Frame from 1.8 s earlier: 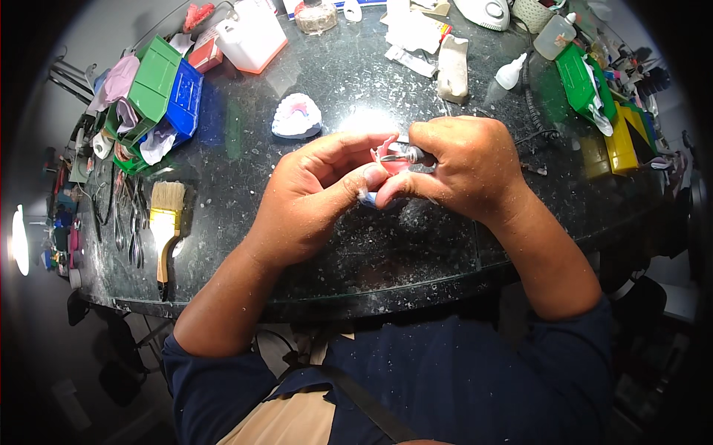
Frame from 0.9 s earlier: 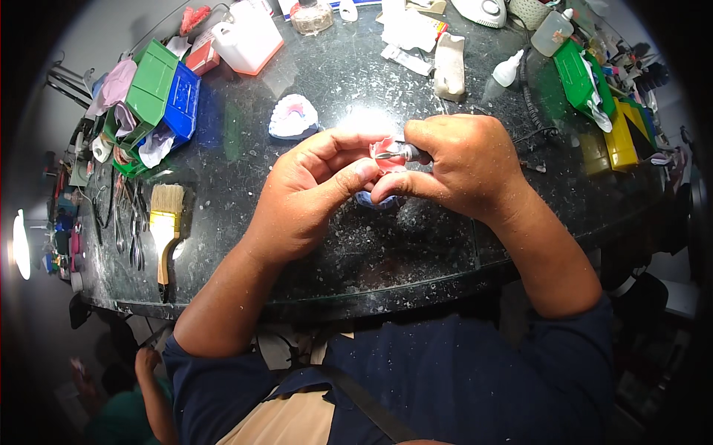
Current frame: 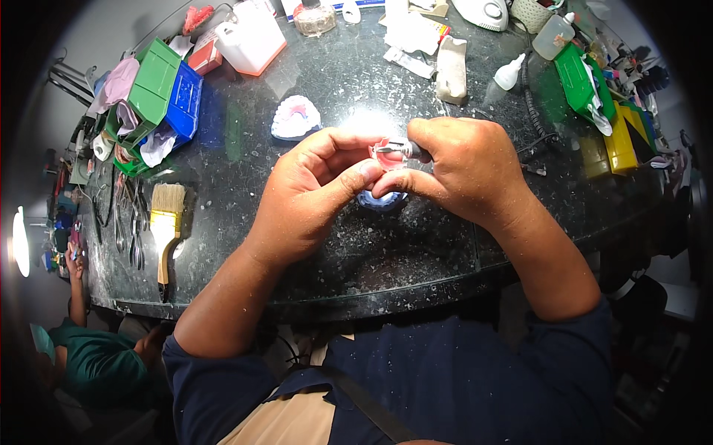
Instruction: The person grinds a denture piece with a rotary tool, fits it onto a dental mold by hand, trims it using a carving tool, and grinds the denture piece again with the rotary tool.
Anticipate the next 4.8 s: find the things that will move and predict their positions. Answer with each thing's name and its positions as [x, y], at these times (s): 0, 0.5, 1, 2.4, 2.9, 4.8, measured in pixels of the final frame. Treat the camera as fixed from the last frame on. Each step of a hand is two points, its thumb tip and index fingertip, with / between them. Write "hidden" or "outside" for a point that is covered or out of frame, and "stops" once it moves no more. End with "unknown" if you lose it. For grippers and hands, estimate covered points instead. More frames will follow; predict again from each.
left hand: [373, 160]/[381, 138] [372, 161]/[381, 138] [373, 162]/[379, 139] [369, 159]/[366, 147] stops

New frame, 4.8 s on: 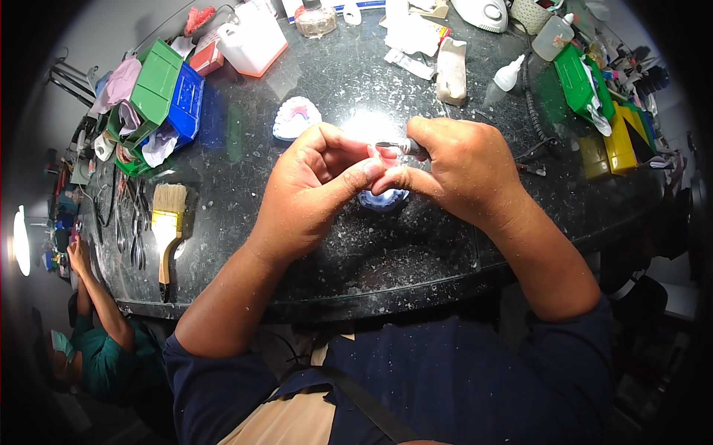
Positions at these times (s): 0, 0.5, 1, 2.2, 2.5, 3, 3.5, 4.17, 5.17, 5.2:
pink denture piece: [385, 156] [386, 156] [386, 156] [386, 153] [388, 154] [388, 154] [388, 153] [389, 155] [403, 154] [403, 151]
rotary tool handpiece: [409, 146] [408, 147] [408, 149] [414, 142] [409, 148] [410, 146] [409, 151] [410, 146] [426, 152] [428, 152]
left hand: [371, 161]/[367, 148] [370, 158]/[365, 148] [369, 158]/[365, 148] [369, 156]/[367, 137] [369, 159]/[365, 136] [368, 157]/[368, 136] [369, 158]/[369, 137] [366, 155]/[374, 130] [388, 152]/[400, 132] [388, 151]/[400, 133]

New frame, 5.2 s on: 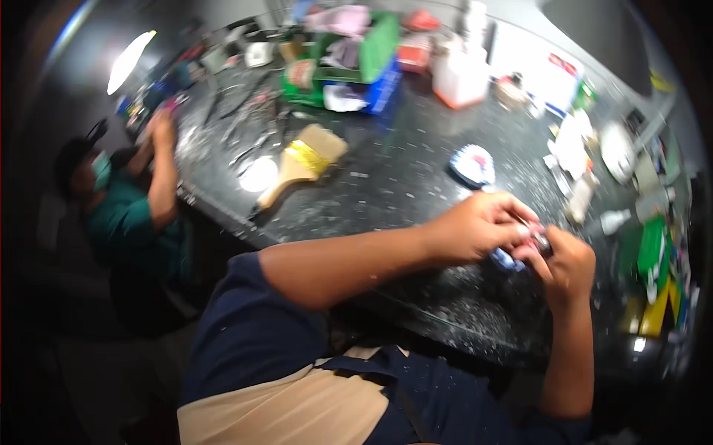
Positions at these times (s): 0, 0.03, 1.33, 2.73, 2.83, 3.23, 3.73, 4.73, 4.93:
pink denture piece: [530, 236] [531, 233] [540, 219] [522, 228] stops
rotary tool handpiece: [541, 243] [542, 243] [562, 233] [532, 236] stops
left hand: [525, 228]/[534, 219] [525, 228]/[534, 219] [532, 223]/[533, 205] [514, 230]/[522, 210] stops
right hand: [511, 250]/[544, 244] [511, 249]/[545, 243] [537, 226]/[554, 235] [514, 241]/[537, 235] stops

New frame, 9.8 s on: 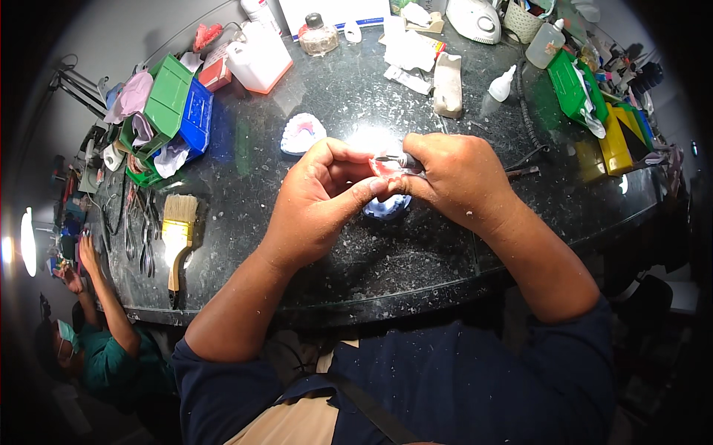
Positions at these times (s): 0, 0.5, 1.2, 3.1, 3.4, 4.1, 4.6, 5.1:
rotary tool handpiece: [409, 161] [409, 162] [409, 162] [410, 159] [408, 161] [428, 150] [438, 157] [441, 156]
left hand: [379, 179]/[369, 155] [379, 179]/[369, 155] [380, 179]/[368, 156] [380, 181]/[370, 159] [380, 181]/[370, 158] [375, 176]/[372, 145] [381, 182]/[381, 147] [377, 181]/[376, 155]
right hand: [389, 182]/[419, 158] [389, 184]/[420, 159] [389, 184]/[420, 157] [388, 182]/[419, 156] [389, 182]/[418, 157] [387, 192]/[405, 136] [396, 165]/[402, 147] [401, 163]/[402, 143]

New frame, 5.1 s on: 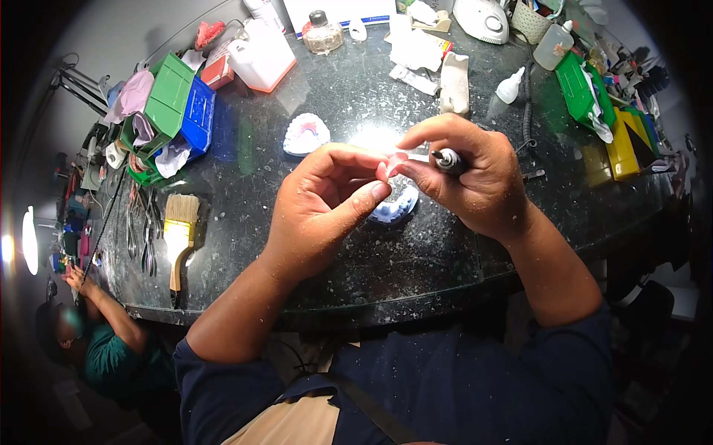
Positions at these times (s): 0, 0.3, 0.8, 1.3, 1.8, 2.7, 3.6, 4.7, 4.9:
pink denture piece: [394, 165] [386, 175] [383, 187] [384, 184] [384, 188] [390, 192] [393, 178] [383, 161] [389, 169]
rotary tool handpiece: [448, 160] [446, 178] [443, 184] [446, 182] [447, 184] [442, 174] [452, 167] [431, 153] [422, 156]
left hand: [382, 185]/[382, 158] [383, 196]/[378, 148] [379, 202]/[385, 165] [383, 200]/[383, 159] [388, 197]/[382, 162] [389, 198]/[387, 168] [369, 170]/[376, 156] [360, 160]/[375, 137] [371, 169]/[381, 145]
right hand: [407, 167]/[409, 146] [405, 185]/[401, 168] [405, 196]/[395, 179] [410, 193]/[404, 179] [404, 203]/[403, 181] [407, 199]/[400, 183] [408, 184]/[408, 170] [400, 196]/[432, 151] [389, 204]/[432, 156]

